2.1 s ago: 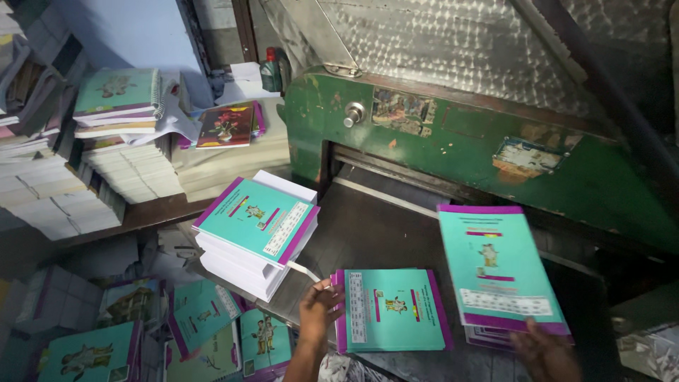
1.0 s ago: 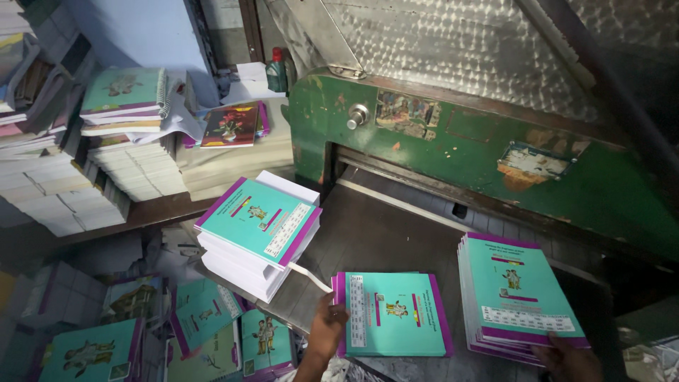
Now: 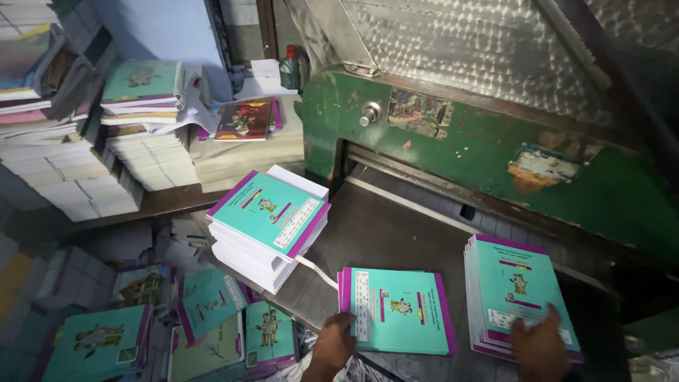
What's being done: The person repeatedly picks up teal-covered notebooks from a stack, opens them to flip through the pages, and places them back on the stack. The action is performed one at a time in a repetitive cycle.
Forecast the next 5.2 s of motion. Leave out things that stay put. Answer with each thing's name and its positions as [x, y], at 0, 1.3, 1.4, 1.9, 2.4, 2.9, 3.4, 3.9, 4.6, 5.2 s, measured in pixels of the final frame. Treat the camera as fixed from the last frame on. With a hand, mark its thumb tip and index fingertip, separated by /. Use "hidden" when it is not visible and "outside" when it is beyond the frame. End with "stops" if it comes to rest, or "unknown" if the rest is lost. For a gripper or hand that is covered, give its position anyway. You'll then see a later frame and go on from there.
teal notebook with purple bands: [399, 310] [399, 310] [399, 310] [396, 311] [395, 309] [398, 304] [390, 278] [375, 282] [387, 269] [399, 257]
left hand: [350, 338]/[351, 316] [356, 353]/[356, 330] [357, 351]/[356, 329] [349, 331]/[349, 322] [351, 324]/[347, 316] [360, 319]/[364, 318] [368, 305]/[367, 289] [378, 321]/[364, 308] [364, 314]/[360, 302] [367, 307]/[366, 286]
right hand: [517, 325]/[548, 314] [412, 356]/[407, 322] [413, 355]/[407, 322] [416, 352]/[407, 321] [411, 353]/[406, 322] [426, 347]/[417, 328] [411, 345]/[405, 337] [398, 313]/[392, 321] [417, 308]/[423, 295] [439, 298]/[436, 280]

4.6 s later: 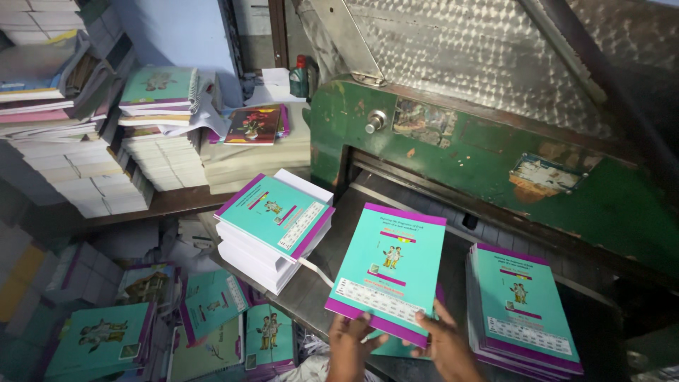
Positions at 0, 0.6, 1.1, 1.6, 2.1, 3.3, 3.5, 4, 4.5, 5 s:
teal notebook with purple bands: [389, 272] [402, 260] [397, 260] [387, 247] [386, 246] [399, 252] [398, 254] [404, 269] [395, 294] [394, 308]
left hand: [366, 315]/[362, 303] [369, 307]/[369, 287] [363, 304]/[364, 285] [357, 298]/[358, 279] [356, 298]/[357, 280] [363, 307]/[362, 283] [363, 307]/[360, 284] [376, 323]/[365, 301] [358, 308]/[330, 272] [356, 309]/[359, 305]
right hand: [418, 312]/[424, 300] [440, 302]/[438, 285] [431, 302]/[435, 288] [433, 310]/[419, 310] [430, 314]/[421, 306] [438, 285]/[438, 274] [438, 281]/[436, 272] [438, 285]/[436, 268] [435, 291]/[424, 279] [429, 301]/[418, 294]

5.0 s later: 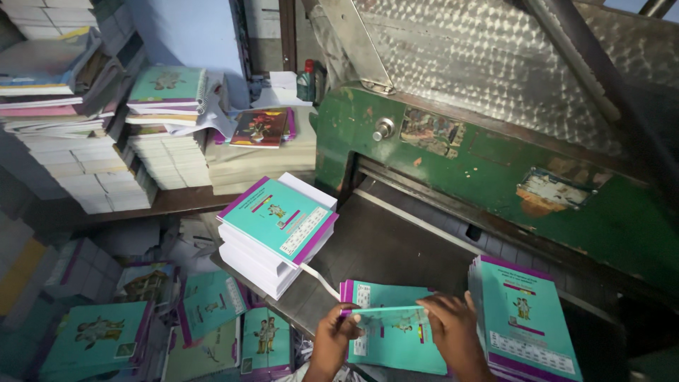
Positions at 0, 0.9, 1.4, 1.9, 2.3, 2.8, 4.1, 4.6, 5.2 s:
teal notebook with purple bands: [395, 316] [403, 314] [405, 313] [404, 315] [403, 315] [397, 310] [392, 293] [397, 295] [407, 292]
left hand: [357, 316]/[359, 312] [357, 315]/[358, 309] [359, 315]/[360, 309] [357, 314]/[360, 308] [357, 315]/[359, 310] [356, 297]/[352, 280] [385, 311]/[387, 294] [367, 311]/[373, 295] [377, 320]/[379, 301]
right hand: [431, 311]/[420, 303] [389, 330]/[373, 304] [420, 326]/[420, 299] [447, 323]/[454, 296] [441, 318]/[448, 289] [430, 324]/[427, 315] [405, 340]/[414, 314] [420, 348]/[412, 328] [428, 333]/[430, 319]

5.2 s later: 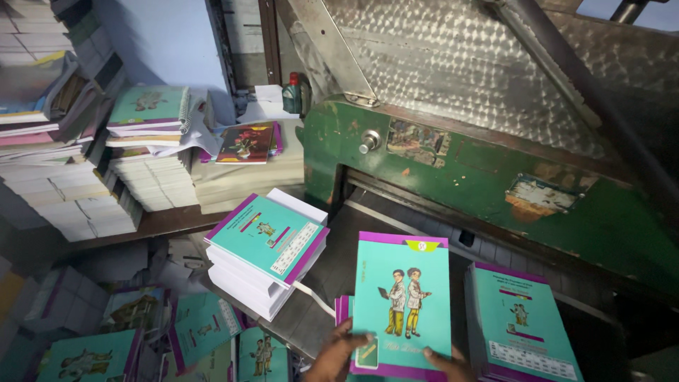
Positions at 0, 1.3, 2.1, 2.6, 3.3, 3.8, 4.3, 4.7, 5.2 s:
teal notebook with purple bands: [402, 303] [395, 312] [401, 314] [399, 313] [397, 311] [397, 305] [407, 312] [410, 331] [413, 333]
left hand: [373, 335]/[374, 315] [366, 351]/[369, 330] [375, 354]/[373, 337] [370, 357]/[371, 340] [369, 358]/[371, 340] [373, 336]/[372, 321] [380, 313]/[381, 304] [382, 333]/[383, 324] [388, 334]/[386, 329]
right hand: [425, 344]/[427, 328] [405, 346]/[405, 335] [421, 355]/[418, 345] [417, 355]/[416, 346] [416, 354]/[412, 346] [421, 350]/[416, 341] [420, 342]/[420, 333] [427, 336]/[426, 329] [428, 339]/[424, 331]

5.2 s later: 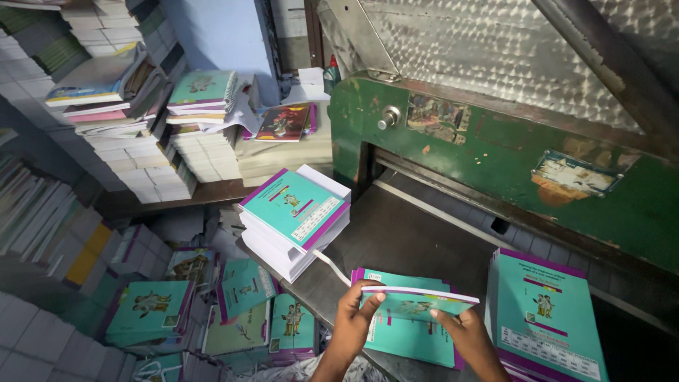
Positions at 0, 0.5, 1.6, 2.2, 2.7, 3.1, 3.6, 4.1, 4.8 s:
teal notebook with purple bands: [416, 302] [417, 302] [414, 301] [407, 287] [420, 296] [409, 299] [410, 299] [406, 303] [406, 304]
left hand: [384, 295]/[384, 292] [385, 296]/[386, 293] [382, 295]/[383, 292] [357, 287]/[355, 281] [379, 290]/[375, 278] [366, 301]/[362, 296] [364, 299]/[360, 297] stops
right hand: [435, 313]/[434, 306] [436, 313]/[435, 308] [434, 311]/[433, 306] [439, 290]/[453, 277] [411, 290]/[407, 281] [412, 295]/[408, 283] [457, 298]/[458, 285] [454, 308]/[455, 304] [454, 309]/[456, 305]

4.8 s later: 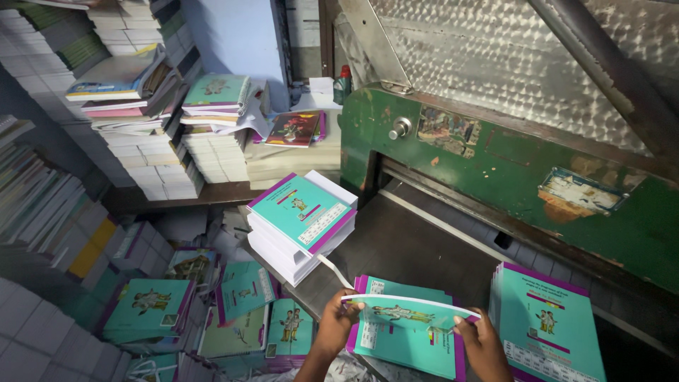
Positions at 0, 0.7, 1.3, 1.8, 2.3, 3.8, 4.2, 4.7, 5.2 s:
teal notebook with purple bands: [410, 313] [409, 314] [409, 310] [420, 291] [420, 297] [420, 301] stops
left hand: [364, 305]/[362, 302] [362, 304]/[362, 300] [355, 303]/[353, 296] [369, 300]/[365, 282] [397, 289]/[398, 279] [383, 286]/[377, 269] [385, 288]/[378, 273] [384, 288]/[382, 280] [384, 290]/[379, 283]
right hand: [458, 320]/[459, 316] [457, 319]/[458, 313] [458, 314]/[460, 309] [458, 284]/[463, 271] [409, 286]/[408, 271] [452, 305]/[459, 301] [452, 306]/[457, 304] [450, 307]/[456, 305] [454, 313]/[455, 308]

